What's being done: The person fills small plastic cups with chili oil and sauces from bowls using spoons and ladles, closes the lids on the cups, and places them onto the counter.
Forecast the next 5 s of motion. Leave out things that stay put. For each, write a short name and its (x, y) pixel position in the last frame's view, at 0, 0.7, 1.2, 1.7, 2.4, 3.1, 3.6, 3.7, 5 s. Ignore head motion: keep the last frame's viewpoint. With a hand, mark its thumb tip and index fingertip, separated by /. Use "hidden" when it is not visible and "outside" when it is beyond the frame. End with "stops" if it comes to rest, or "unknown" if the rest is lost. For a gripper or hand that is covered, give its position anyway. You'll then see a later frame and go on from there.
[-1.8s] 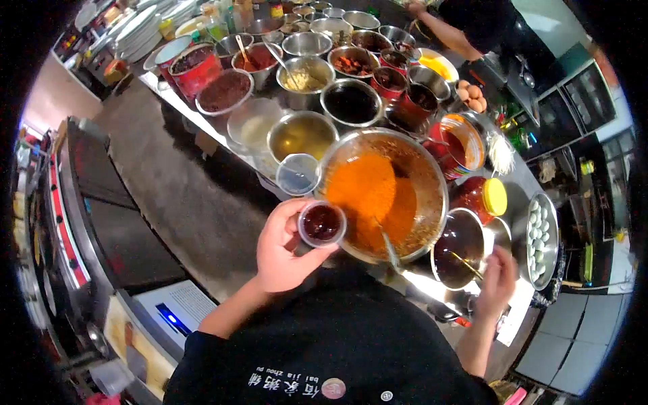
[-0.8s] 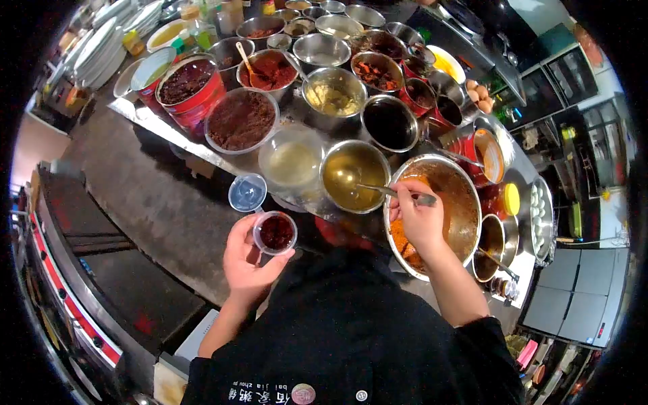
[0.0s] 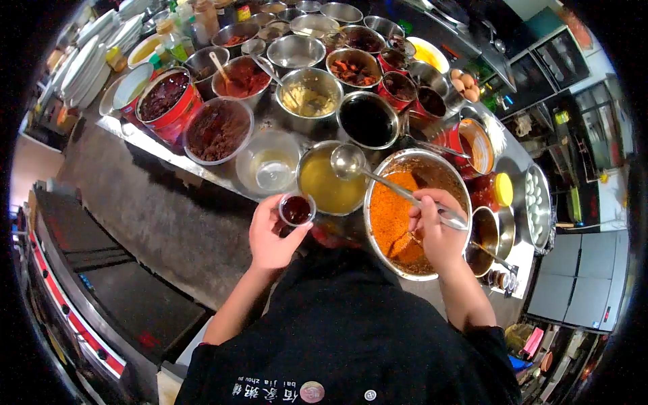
clear plastic sauce cup with hinged lid: (297, 210) (315, 196) (292, 202) (286, 204) (316, 181) (313, 189) (324, 177) (326, 176) (327, 202)
long steel ladle: (390, 184) (380, 211) (395, 149) (397, 145) (375, 195) (402, 144) (397, 189) (401, 198) (450, 142)
left hand: (306, 227)/(284, 196) (324, 212)/(303, 182) (304, 216)/(280, 190) (299, 219)/(275, 191) (325, 195)/(306, 169) (322, 205)/(302, 178) (332, 190)/(312, 163) (335, 190)/(314, 162) (338, 217)/(319, 188)
right hand: (424, 199)/(415, 197) (415, 252)/(414, 240) (416, 185)/(411, 175) (405, 155)/(403, 149) (418, 234)/(410, 223) (417, 155)/(413, 150) (431, 231)/(427, 216) (429, 242)/(426, 228) (454, 120)/(452, 127)

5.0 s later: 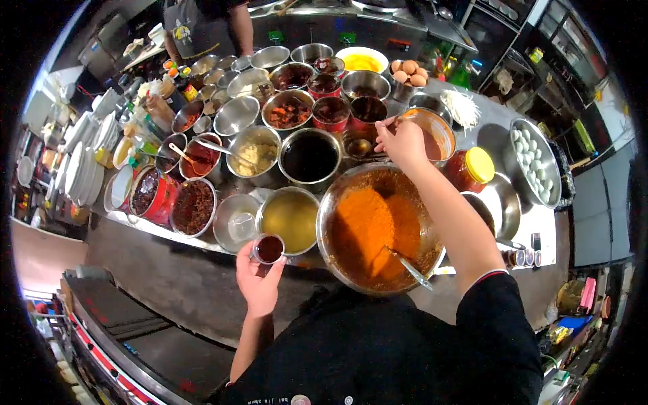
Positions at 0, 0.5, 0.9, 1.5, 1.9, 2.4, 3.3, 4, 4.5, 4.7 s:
clear plastic sauce cup with hinged lid: (268, 249) (279, 244) (280, 238) (276, 237) (267, 243) (271, 265) (475, 305) (515, 307) (521, 282) (520, 278)
long steel ladle: (381, 148) (389, 142) (370, 155) (306, 255) (319, 229) (308, 254) stops
left hand: (282, 259)/(259, 240) (291, 259)/(269, 236) (286, 255)/(266, 233) (278, 254)/(256, 232) (268, 260)/(236, 234) (274, 292)/(243, 268) (491, 323)/(494, 301) (535, 296)/(531, 299) (537, 277)/(537, 271) (535, 272)/(533, 269)
right hand: (377, 123)/(382, 130) (387, 143)/(390, 141) (393, 148)/(391, 152) (322, 298)/(306, 293) (330, 259)/(327, 253) (313, 272)/(315, 254) (507, 300)/(500, 293) (537, 303)/(532, 298) (539, 284)/(537, 273) (538, 280)/(536, 269)

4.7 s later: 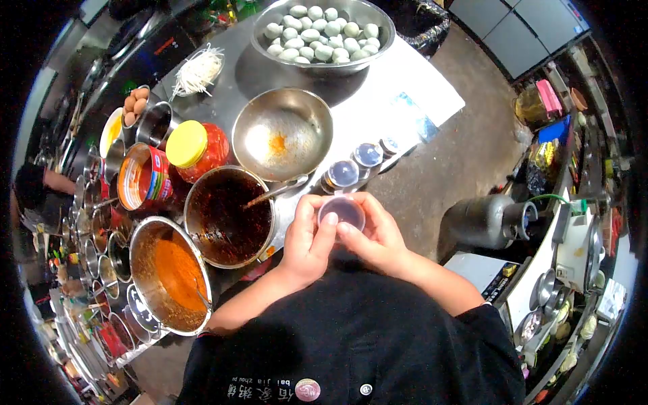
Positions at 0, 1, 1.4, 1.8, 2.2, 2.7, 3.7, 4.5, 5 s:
clear plastic sauce cup with hinged lid: (341, 217) (353, 170) (340, 177) stops
clear plastic sauce cup with hinged lid: hidden (376, 122) (376, 122) (376, 122) (375, 114) (291, 281) (211, 372) (208, 356) (208, 351)
chili-stained ladle: (273, 192) (273, 192) (273, 192) (273, 192) (273, 192) (273, 192) (217, 248) (267, 246) (250, 246)
left hand: (331, 215)/(333, 205) (336, 184)/(333, 183) (325, 197)/(325, 194) (329, 191)/(327, 188) (331, 199)/(328, 195) (290, 294)/(289, 242) (208, 382)/(209, 352) (198, 371)/(203, 343) (197, 366)/(204, 337)
right hand: (339, 228)/(339, 202) (370, 172)/(346, 136) (359, 183)/(332, 146) (378, 104)/(381, 103) (384, 110)/(383, 108) (296, 254)/(290, 240) (216, 257)/(211, 250) (281, 225)/(277, 233) (278, 229)/(271, 235)

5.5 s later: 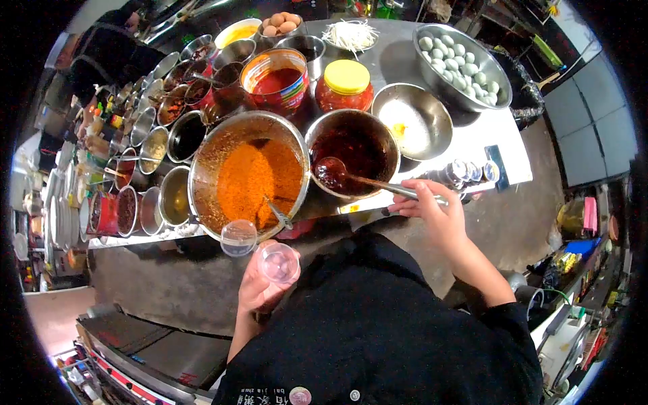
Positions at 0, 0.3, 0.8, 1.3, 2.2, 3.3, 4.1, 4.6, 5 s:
clear plastic sauce cup with hinged lid: (278, 263) (291, 245) (319, 188) (309, 186) (289, 177) (133, 266) (136, 250) (153, 222) (145, 221)
long steel ladle: hidden hidden hidden hidden hidden (151, 221) (141, 213) (137, 218) (138, 207)
chili-stained ladle: (377, 183) (387, 175) (393, 183) (362, 217) (399, 147) (181, 231) stops
left hand: (264, 280)/(279, 245) (293, 267)/(284, 227) (334, 204)/(309, 181) (327, 204)/(292, 177) (311, 191)/(273, 169) (136, 278)/(119, 261) (140, 261)/(125, 244) (158, 231)/(146, 218) (151, 230)/(138, 217)
right hand: (419, 183)/(402, 184) (446, 169)/(423, 172) (507, 201)/(469, 194) (448, 317)/(439, 280) (490, 161)/(469, 162) (166, 226)/(176, 214) (154, 223)/(151, 222) (139, 234)/(138, 232) (149, 228)/(142, 226)

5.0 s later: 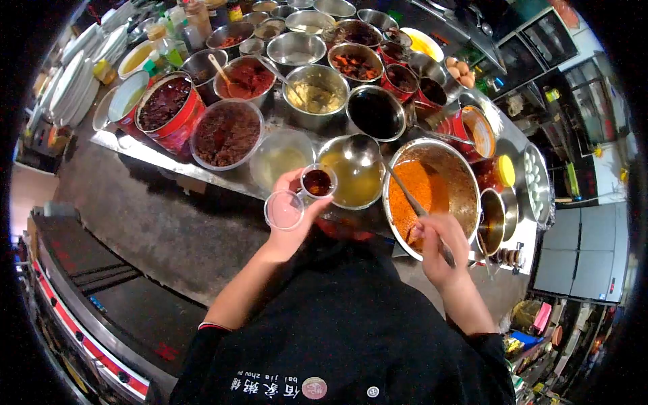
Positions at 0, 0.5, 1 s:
clear plastic sauce cup with hinged lid: (318, 182) (306, 191) (315, 187)
long steel ladle: (400, 185) (385, 195) (393, 196)
left hand: (330, 201)/(305, 169) (318, 207)/(295, 178) (325, 202)/(306, 177)
right hand: (425, 228)/(423, 222) (402, 218)/(402, 213) (428, 230)/(422, 228)

